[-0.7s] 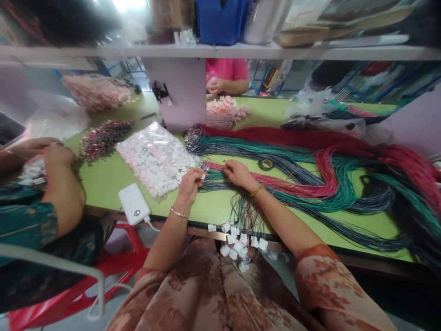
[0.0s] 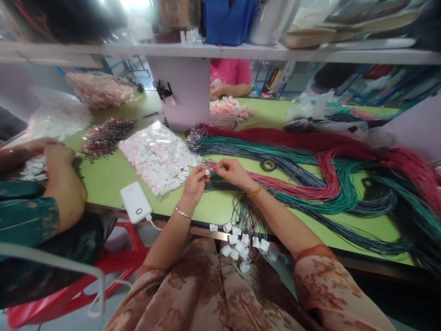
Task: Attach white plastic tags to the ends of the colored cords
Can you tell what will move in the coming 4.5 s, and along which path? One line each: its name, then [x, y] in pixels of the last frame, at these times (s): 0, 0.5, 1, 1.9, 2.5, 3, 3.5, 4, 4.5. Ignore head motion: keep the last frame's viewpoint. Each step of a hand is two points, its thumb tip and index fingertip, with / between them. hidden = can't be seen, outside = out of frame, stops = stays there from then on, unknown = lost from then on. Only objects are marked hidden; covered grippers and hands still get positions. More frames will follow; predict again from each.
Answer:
small dark tool: hidden hidden hidden hidden hidden hidden hidden [247, 170] [233, 185]
left hand: [207, 170]/[205, 170] [211, 171]/[208, 170] [213, 173]/[210, 171] [210, 171]/[207, 171] [215, 173]/[212, 173] [216, 173]/[213, 174] [235, 196]/[233, 202] [229, 181]/[227, 189] [227, 185]/[231, 188]
right hand: [217, 171]/[218, 173] [219, 175]/[223, 177] [214, 173]/[219, 178] [216, 161]/[216, 163] [216, 175]/[220, 178] [216, 177]/[220, 179] [248, 180]/[246, 183] [251, 179]/[251, 181] [232, 193]/[239, 196]

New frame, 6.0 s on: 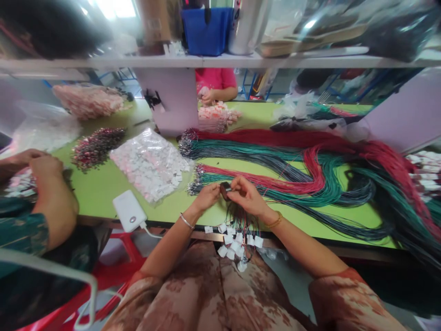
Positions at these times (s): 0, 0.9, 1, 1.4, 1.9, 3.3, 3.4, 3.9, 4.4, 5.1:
small dark tool: [225, 190] [232, 206] hidden hidden hidden hidden hidden hidden hidden hidden
right hand: [227, 193]/[231, 190] [231, 204]/[236, 207] [230, 205]/[236, 209] [230, 209]/[238, 213] [232, 207]/[237, 211] [241, 224]/[239, 224] [249, 188]/[245, 182] [226, 174]/[226, 175] [216, 186]/[217, 189] [205, 182]/[205, 184]

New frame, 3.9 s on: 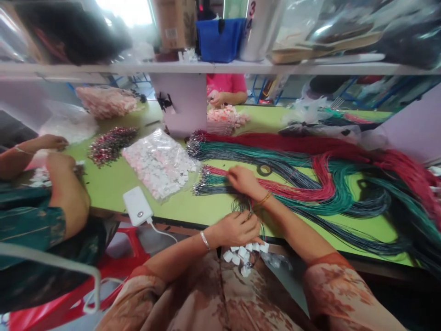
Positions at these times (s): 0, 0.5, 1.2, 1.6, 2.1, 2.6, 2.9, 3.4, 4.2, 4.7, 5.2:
white plastic tag: hidden hidden [191, 166] [193, 169] [205, 176] [209, 177] [208, 182] [206, 181] [209, 182] [206, 179] [206, 178]
left hand: [259, 245]/[257, 229] [185, 180]/[187, 179] [192, 166]/[190, 164] [191, 168]/[189, 167] [203, 174]/[204, 172] [208, 175]/[207, 175] [210, 177]/[207, 179] [207, 178]/[206, 178] [209, 178]/[208, 178] [205, 178]/[204, 177] [205, 177]/[204, 175]
right hand: [232, 177]/[232, 177] [222, 187]/[222, 191] [211, 183]/[211, 185] [209, 183]/[212, 185] [212, 179]/[213, 182] [212, 181]/[213, 184] [212, 180]/[214, 186] [221, 175]/[222, 178] [212, 174]/[212, 175] [211, 179]/[212, 179] [210, 172]/[213, 174]

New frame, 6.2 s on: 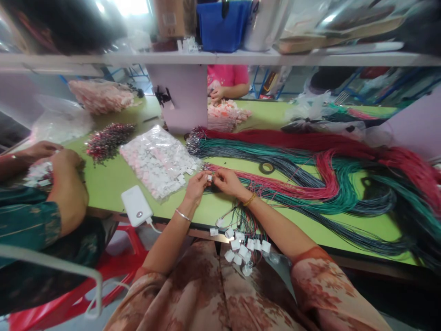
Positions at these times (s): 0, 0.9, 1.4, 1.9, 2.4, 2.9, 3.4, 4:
white plastic tag: [209, 177] [209, 178] [207, 176] [210, 179] [213, 198] [217, 223] stops
white plastic tag: hidden hidden hidden hidden hidden hidden [193, 167] [207, 176]
left hand: [211, 176]/[211, 174] [209, 175]/[210, 174] [206, 175]/[205, 173] [212, 176]/[211, 175] [238, 206]/[241, 205] [197, 176]/[202, 176] [196, 169]/[195, 169] [208, 174]/[207, 174]
right hand: [212, 180]/[217, 184] [217, 163]/[216, 165] [214, 173]/[218, 177] [214, 179]/[218, 182] [216, 179]/[219, 183] [216, 187]/[216, 188] [214, 185]/[215, 186] [217, 181]/[217, 181]

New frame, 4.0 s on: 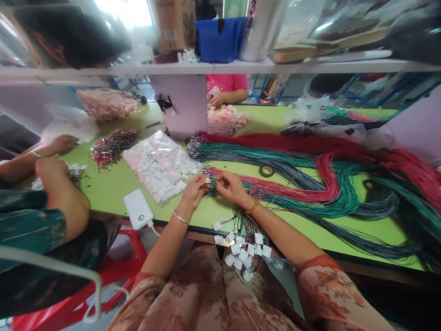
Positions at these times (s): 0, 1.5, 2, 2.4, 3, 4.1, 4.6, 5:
right hand: [217, 184]/[217, 184] [217, 186]/[217, 187] [215, 187]/[216, 190] [221, 180]/[221, 181] [219, 175]/[221, 176] [215, 186]/[217, 188] [216, 179]/[218, 183] [223, 165]/[223, 167]

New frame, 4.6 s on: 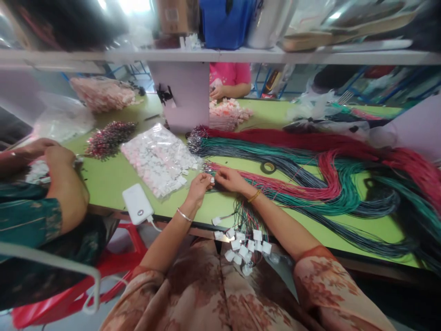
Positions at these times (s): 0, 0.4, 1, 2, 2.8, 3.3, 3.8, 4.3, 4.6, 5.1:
white plastic tag: hidden hidden hidden hidden hidden [190, 166] [200, 171] [206, 174] [208, 177] [206, 180]
left hand: [214, 177]/[210, 178] [212, 176]/[210, 177] [213, 176]/[211, 176] [219, 179]/[217, 182] [185, 174]/[188, 174] [191, 168]/[191, 166] [199, 169]/[198, 169] [207, 172]/[204, 172] [209, 174]/[205, 176] [207, 177]/[204, 178]
right hand: [216, 175]/[218, 179] [223, 160]/[223, 162] [220, 176]/[224, 181] [219, 182]/[223, 185] [222, 188]/[221, 189] [220, 183]/[223, 185] [206, 174]/[211, 178] [209, 175]/[215, 180] [209, 178]/[214, 184] [219, 174]/[219, 175]

